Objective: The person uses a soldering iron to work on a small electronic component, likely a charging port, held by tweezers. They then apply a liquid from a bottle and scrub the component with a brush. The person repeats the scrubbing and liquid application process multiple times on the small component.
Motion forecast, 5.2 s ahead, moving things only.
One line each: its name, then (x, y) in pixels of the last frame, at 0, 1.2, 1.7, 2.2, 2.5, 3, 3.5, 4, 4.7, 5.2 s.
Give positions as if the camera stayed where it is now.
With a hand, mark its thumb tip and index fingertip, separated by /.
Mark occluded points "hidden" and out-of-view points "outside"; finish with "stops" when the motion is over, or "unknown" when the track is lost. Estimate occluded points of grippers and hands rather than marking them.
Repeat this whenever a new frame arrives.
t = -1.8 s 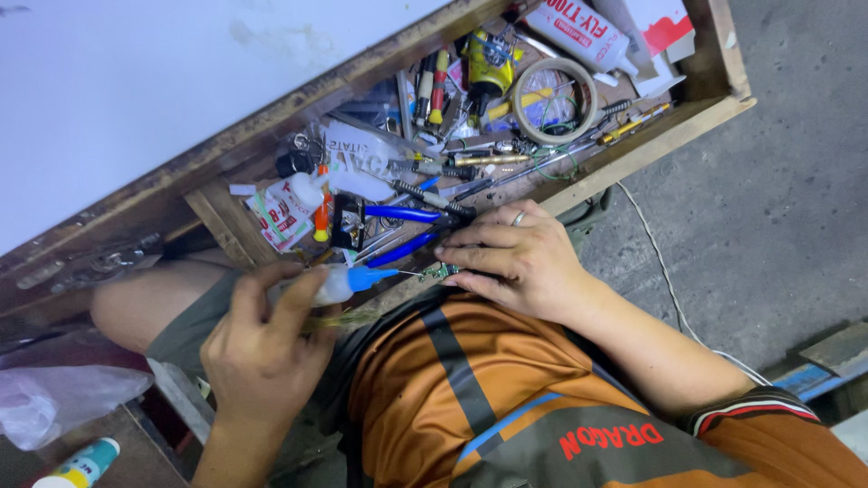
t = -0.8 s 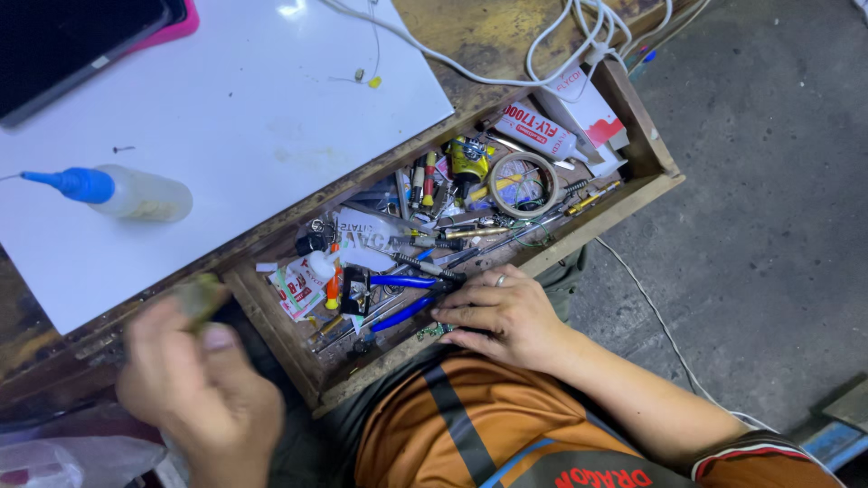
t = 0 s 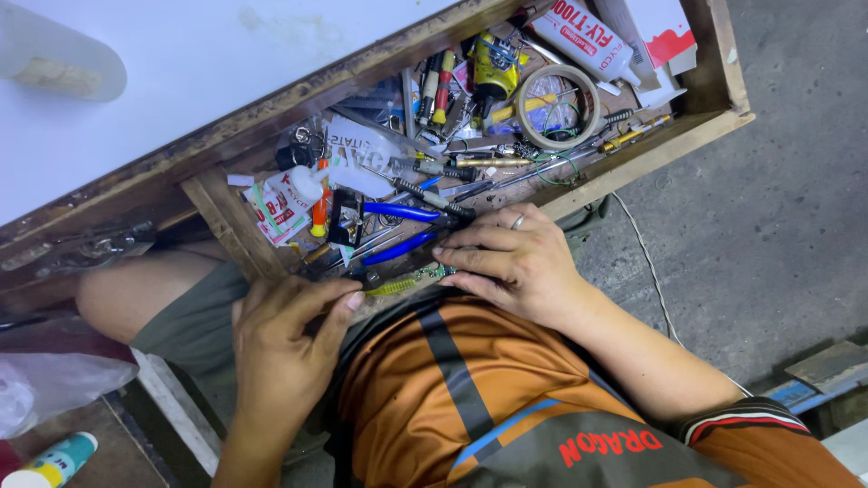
small yellow brush: (385, 289) (400, 283) (434, 276) (402, 282) (398, 286) (435, 268) (406, 276) (391, 268) (379, 259) (175, 264)
small green circuit board: (435, 272) (444, 275) (454, 276) (445, 271) (446, 270) (444, 268) (443, 265) (440, 254) stops
left hand: (354, 302)/(353, 287) (387, 287)/(376, 285) (403, 288)/(392, 284) (386, 280)/(372, 276) (383, 286)/(373, 279) (406, 280)/(394, 276) (381, 285)/(367, 278) (376, 277)/(362, 273) (366, 263)/(350, 259) (178, 278)/(166, 264)
right hand: (450, 285)/(440, 256) (461, 284)/(450, 259) (464, 280)/(448, 255) (460, 282)/(449, 257) (461, 281)/(450, 256) (461, 276)/(447, 250) (451, 280)/(440, 252) (456, 266)/(445, 242) stops

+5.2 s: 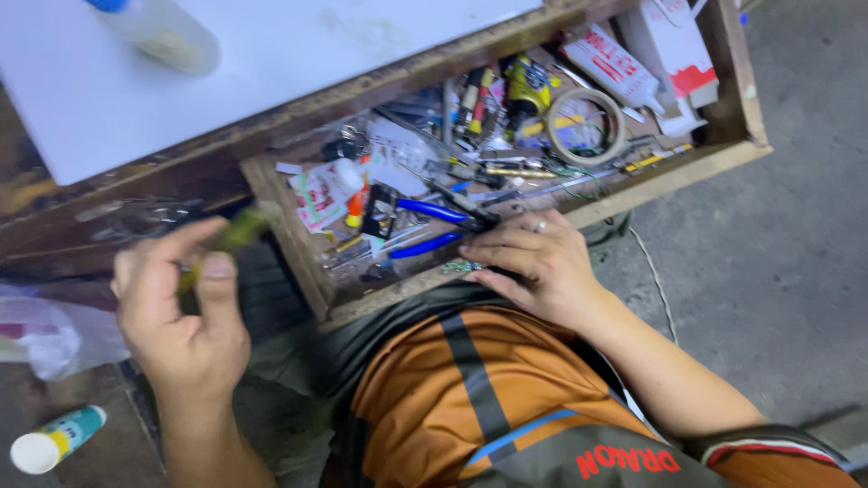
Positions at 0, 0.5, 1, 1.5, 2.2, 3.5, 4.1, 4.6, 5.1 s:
clear squeeze bottle with blue needle cap: (159, 28) (159, 28) (378, 240) (382, 244) (378, 247) (4, 106) (87, 127) stops
small yellow brush: (228, 241) (90, 38) (376, 272) (383, 269) (375, 270) outside (341, 252) (400, 289) (430, 269)
left hand: (230, 253)/(220, 240) (202, 99)/(102, 46) (355, 261)/(370, 221) (352, 262)/(375, 228) (344, 268)/(366, 233) (81, 153)/(18, 142) (320, 270)/(328, 257) (389, 287)/(378, 280) (419, 278)/(404, 272)

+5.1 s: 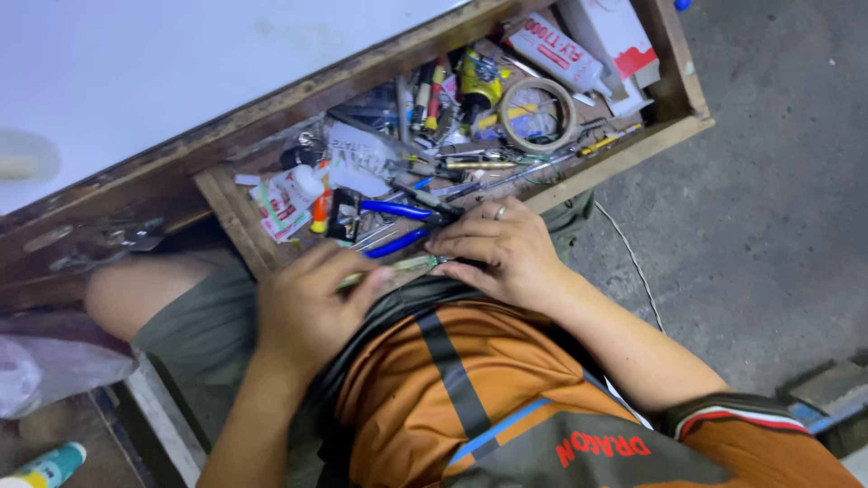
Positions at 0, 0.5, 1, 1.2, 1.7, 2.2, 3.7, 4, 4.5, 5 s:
small yellow brush: (397, 267) (405, 274) (387, 281) (422, 267) (409, 271) (388, 274) (412, 266) (409, 268) (333, 252) (283, 223)
left hand: (388, 278)/(372, 273) (393, 282)/(374, 282) (376, 285)/(357, 287) (408, 277)/(386, 278) (396, 280)/(377, 282) (380, 281)/(361, 283) (393, 279)/(372, 284) (394, 278)/(375, 282) (322, 264)/(310, 247) (285, 241)/(275, 231)

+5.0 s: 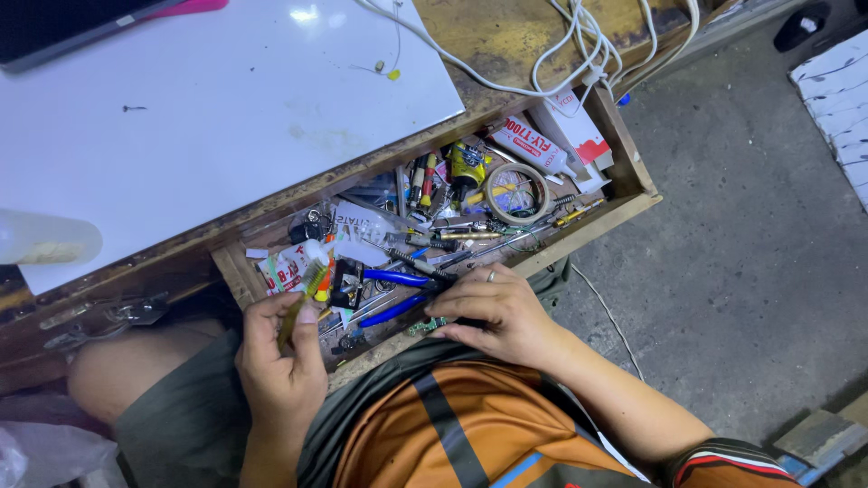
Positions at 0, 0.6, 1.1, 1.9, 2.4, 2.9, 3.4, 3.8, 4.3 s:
small yellow brush: (306, 291) (349, 279) (316, 267) (277, 274) (279, 279) (286, 273) (292, 274) (288, 275) (284, 271)
small green circuit board: (430, 324) (387, 267) (337, 253) (326, 256) (322, 260) (319, 253) (322, 253) stops
left hand: (308, 307)/(299, 299) (367, 294)/(351, 264) (332, 266)/(326, 261) (323, 282)/(312, 262) (321, 281)/(311, 268) (316, 268)/(306, 260) (320, 268)/(310, 258) (318, 273)/(311, 259) (313, 268)/(311, 254)
right hand: (443, 338)/(435, 312) (403, 279)/(393, 256) (362, 254)/(347, 250) (349, 242)/(338, 250) (347, 259)/(324, 247) (351, 252)/(335, 254) (346, 253)/(334, 254) stops

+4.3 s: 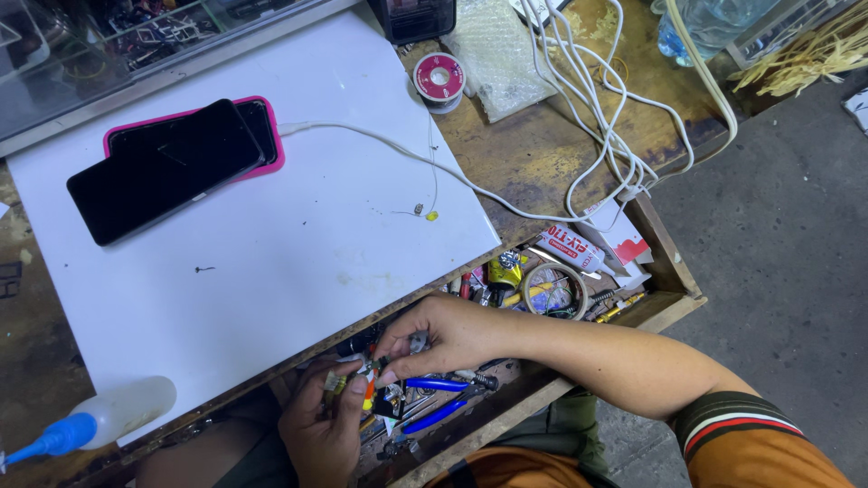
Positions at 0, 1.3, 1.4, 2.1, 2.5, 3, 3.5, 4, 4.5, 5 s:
small yellow brush: (334, 385) (332, 384) (333, 383) (336, 381) (337, 381) (335, 382) (333, 383) (320, 394) (283, 420) outside
small green circuit board: (370, 366) (376, 362) (376, 362) (375, 361) (374, 361) (372, 362) (373, 363) (371, 363) (379, 377) (398, 277)
left hand: (359, 378)/(356, 364) (360, 379)/(355, 366) (359, 380)/(355, 366) (360, 377)/(355, 364) (359, 377)/(354, 364) (357, 378)/(352, 363) (356, 378)/(351, 365) (345, 385)/(333, 367) (313, 400)/(334, 400) (77, 482)/(76, 451)
right hand: (392, 381)/(380, 368) (390, 379)/(375, 363) (390, 380)/(375, 362) (390, 376)/(375, 360) (391, 375)/(374, 359) (390, 377)/(375, 362) (389, 378)/(374, 363) (389, 377)/(375, 362) (397, 389)/(379, 366) (410, 289)/(403, 261)

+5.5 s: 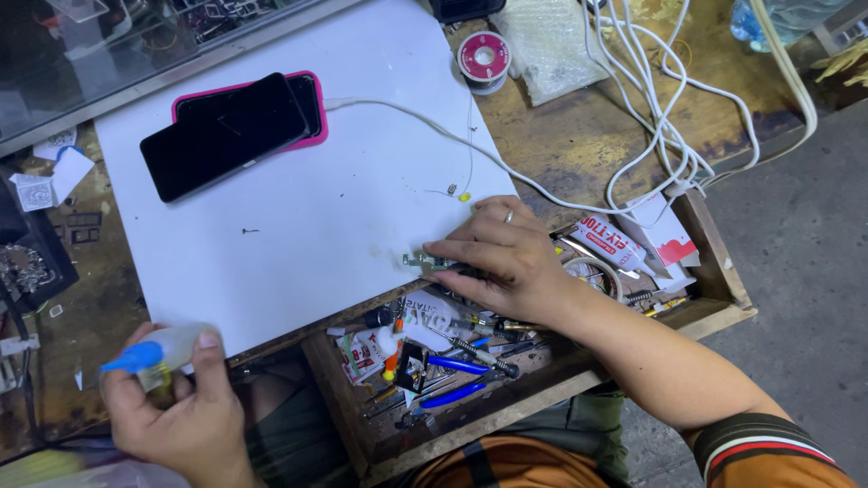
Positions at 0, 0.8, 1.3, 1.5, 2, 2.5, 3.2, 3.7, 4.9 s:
clear squeeze bottle with blue needle cap: (168, 348) (336, 323) (328, 329) (327, 328) (341, 319) (318, 327) (185, 333) stops
small yellow brush: (163, 384) (351, 355) (346, 356) (343, 358) (356, 349) (322, 358) (201, 359) (245, 413) (386, 286)
small green circuit board: (425, 259) (415, 268) (417, 270) (419, 269) (420, 270) (418, 272) stops
left hand: (211, 334)/(158, 336) (348, 346)/(326, 301) (347, 341)/(321, 302) (339, 351)/(316, 303) (352, 334)/(331, 295) (339, 328)/(296, 300) (231, 328)/(182, 336) (241, 419)/(234, 386) (380, 329)/(374, 300)
right hand: (437, 276)/(431, 248) (436, 284)/(425, 259) (436, 286)/(425, 259) (436, 284)/(424, 258) (438, 284)/(427, 259) (436, 286)/(425, 261) (437, 290)/(424, 265) (436, 290)/(423, 266) (428, 292)/(423, 266)

